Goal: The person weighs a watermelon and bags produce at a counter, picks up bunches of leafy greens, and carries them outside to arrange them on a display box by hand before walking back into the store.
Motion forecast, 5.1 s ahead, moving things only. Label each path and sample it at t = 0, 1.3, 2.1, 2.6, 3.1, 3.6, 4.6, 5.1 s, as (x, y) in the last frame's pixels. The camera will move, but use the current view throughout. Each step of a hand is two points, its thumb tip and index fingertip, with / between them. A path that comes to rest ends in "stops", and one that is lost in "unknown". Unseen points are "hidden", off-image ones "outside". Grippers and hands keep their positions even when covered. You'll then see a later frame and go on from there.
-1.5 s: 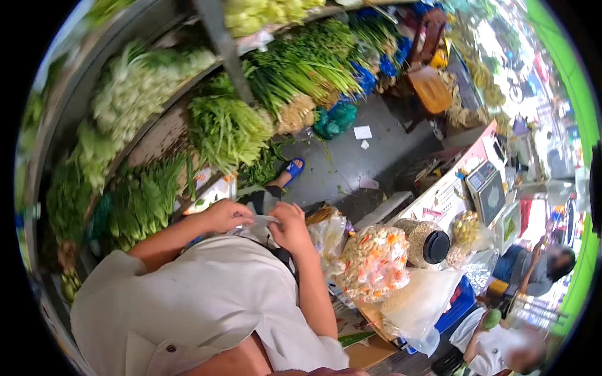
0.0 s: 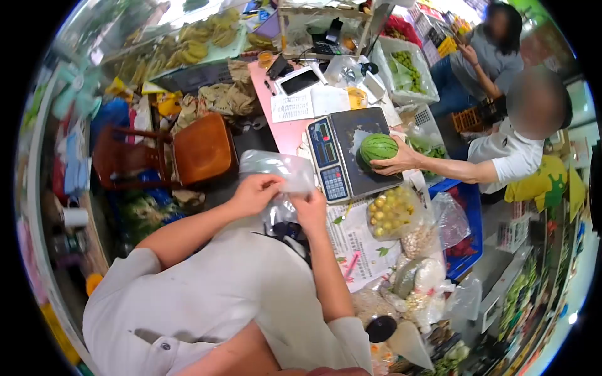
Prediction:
small striped watermelon: (378, 149) (378, 149) (378, 149) (378, 149) (378, 149) (378, 149) (366, 165) (370, 137)
clear plastic bag: (277, 179) (269, 118) (268, 118) (286, 117) (337, 179) (344, 211) (371, 160) (375, 138)
left hand: (280, 185)/(284, 186) (257, 101)/(265, 96) (255, 101)/(264, 97) (284, 101)/(295, 101) (309, 149)/(331, 152) (301, 165)/(306, 169) (364, 149)/(355, 170) (370, 115)/(369, 118)
right hand: (295, 192)/(295, 194) (330, 187)/(349, 195) (326, 204)/(336, 210) (332, 196)/(341, 204) (339, 187)/(347, 190) (381, 254)/(386, 257) (384, 161)/(395, 169) (389, 149)/(386, 151)

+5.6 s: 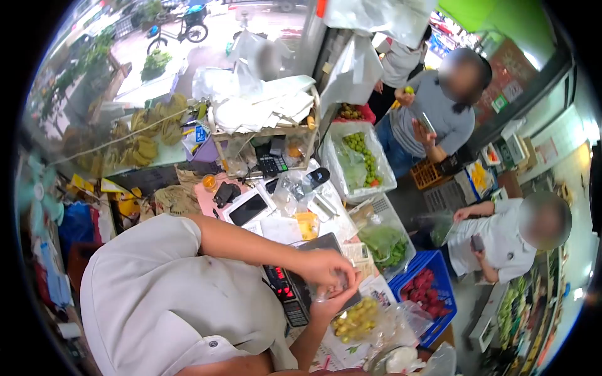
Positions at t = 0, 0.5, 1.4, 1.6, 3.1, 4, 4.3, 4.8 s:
small striped watermelon: (319, 273) (316, 264) (320, 266) (319, 266) (323, 265) (416, 282) (433, 287) (413, 293)
clear plastic bag: (333, 285) (322, 268) (324, 270) (323, 271) (325, 270) (433, 286) (437, 287) (416, 295)
thin translucent plastic bag: (353, 75) (353, 75) (338, 197) (345, 195) (356, 168) hidden hidden hidden
left hand: (338, 283)/(348, 283) (341, 94)/(320, 70) (352, 183)/(341, 180) (361, 170)/(352, 171) (355, 159)/(354, 161) (192, 250)/(191, 251) (183, 262)/(180, 264) (189, 254)/(187, 251)
right hand: (330, 278)/(355, 271) (331, 277)/(325, 274) (323, 276)/(329, 273) (322, 276)/(330, 272) (320, 277)/(331, 269) (478, 285)/(474, 280) (457, 283)/(458, 280) (435, 288)/(431, 289)

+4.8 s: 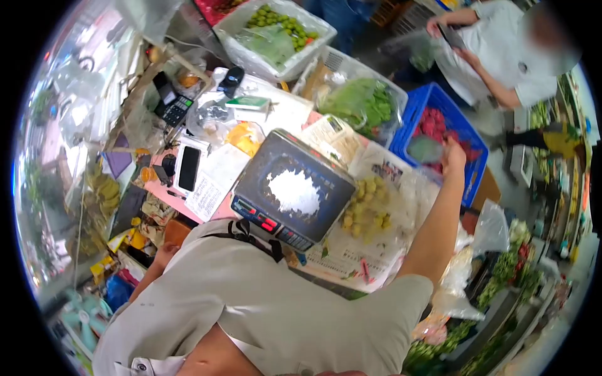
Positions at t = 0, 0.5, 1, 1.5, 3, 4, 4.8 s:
bag of small yellow fruit: (369, 207) (369, 207) (370, 219) (353, 148) (307, 108) hidden hidden
left hand: (178, 247)/(177, 244) (182, 234)/(182, 231) (185, 249)/(186, 250) (187, 234)/(189, 235) (227, 255)/(224, 251) (304, 327)/(305, 320) (396, 375)/(396, 374)
right hand: (448, 136)/(443, 138) (384, 237)/(399, 213) (416, 227)/(415, 225) (432, 90)/(431, 97) (251, 320)/(253, 321) (283, 334)/(280, 332) (317, 346)/(318, 343)

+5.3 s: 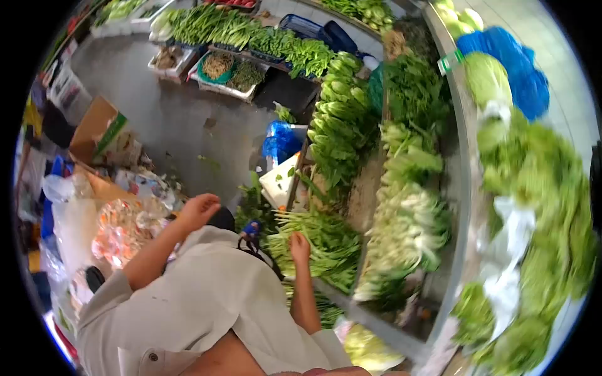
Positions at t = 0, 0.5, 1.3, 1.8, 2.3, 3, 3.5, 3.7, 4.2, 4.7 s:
left hand: (218, 209)/(217, 204) (234, 45)/(235, 39) unknown
right hand: (292, 236)/(293, 235) (286, 194)/(287, 194) unknown

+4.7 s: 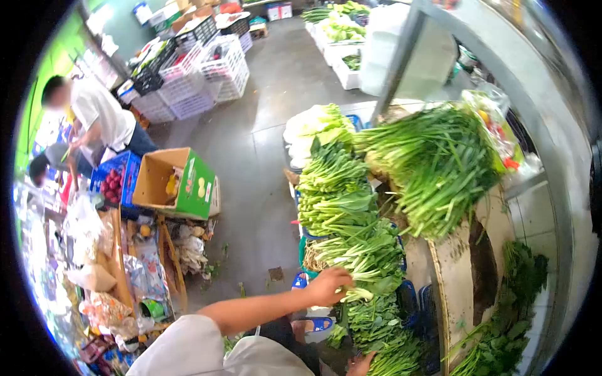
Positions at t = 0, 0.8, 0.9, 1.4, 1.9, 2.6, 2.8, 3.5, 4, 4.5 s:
left hand: (346, 294)/(353, 288) (303, 297)/(306, 288) (293, 305)/(295, 296) (367, 319)/(355, 300) (324, 319)/(318, 307) (199, 240)/(201, 245) (176, 188)/(176, 193) (211, 123)/(209, 130) (271, 37)/(268, 40) (312, 34)/(308, 36)
right hand: (368, 353)/(365, 352) (354, 352)/(352, 354) (360, 356)/(357, 361) (379, 349)/(364, 352) (381, 349)/(363, 359) (298, 309)/(301, 319) (278, 216)/(284, 226) (293, 54)/(292, 60) (323, 66)/(322, 70) (379, 51)/(377, 54)

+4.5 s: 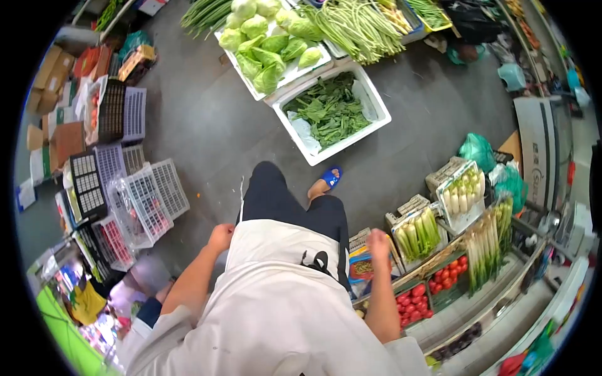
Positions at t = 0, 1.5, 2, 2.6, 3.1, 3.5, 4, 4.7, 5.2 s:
plastic ice bottle: (363, 99) (355, 90) (317, 102) (347, 97) (347, 97) (347, 97) (347, 97) (347, 97) hidden
bunch of Chinese broccoli: (333, 116) (333, 116) (333, 116) (347, 120) (345, 121) (343, 121) (342, 117) stops
left hand: (236, 227)/(232, 231) (312, 143)/(300, 133) (317, 133)/(309, 124) (359, 90)/(353, 76) (353, 94)/(354, 82) (355, 93)/(355, 81) (354, 95)/(359, 83) (349, 97)/(355, 88) (341, 91)/(354, 90)
right hand: (371, 231)/(368, 234) (358, 105)/(366, 100) (321, 120)/(324, 119) (368, 100)/(371, 109) (362, 101)/(367, 108) (360, 101)/(365, 107) (360, 101)/(362, 106) (355, 117)/(363, 110) (359, 116)/(363, 110)

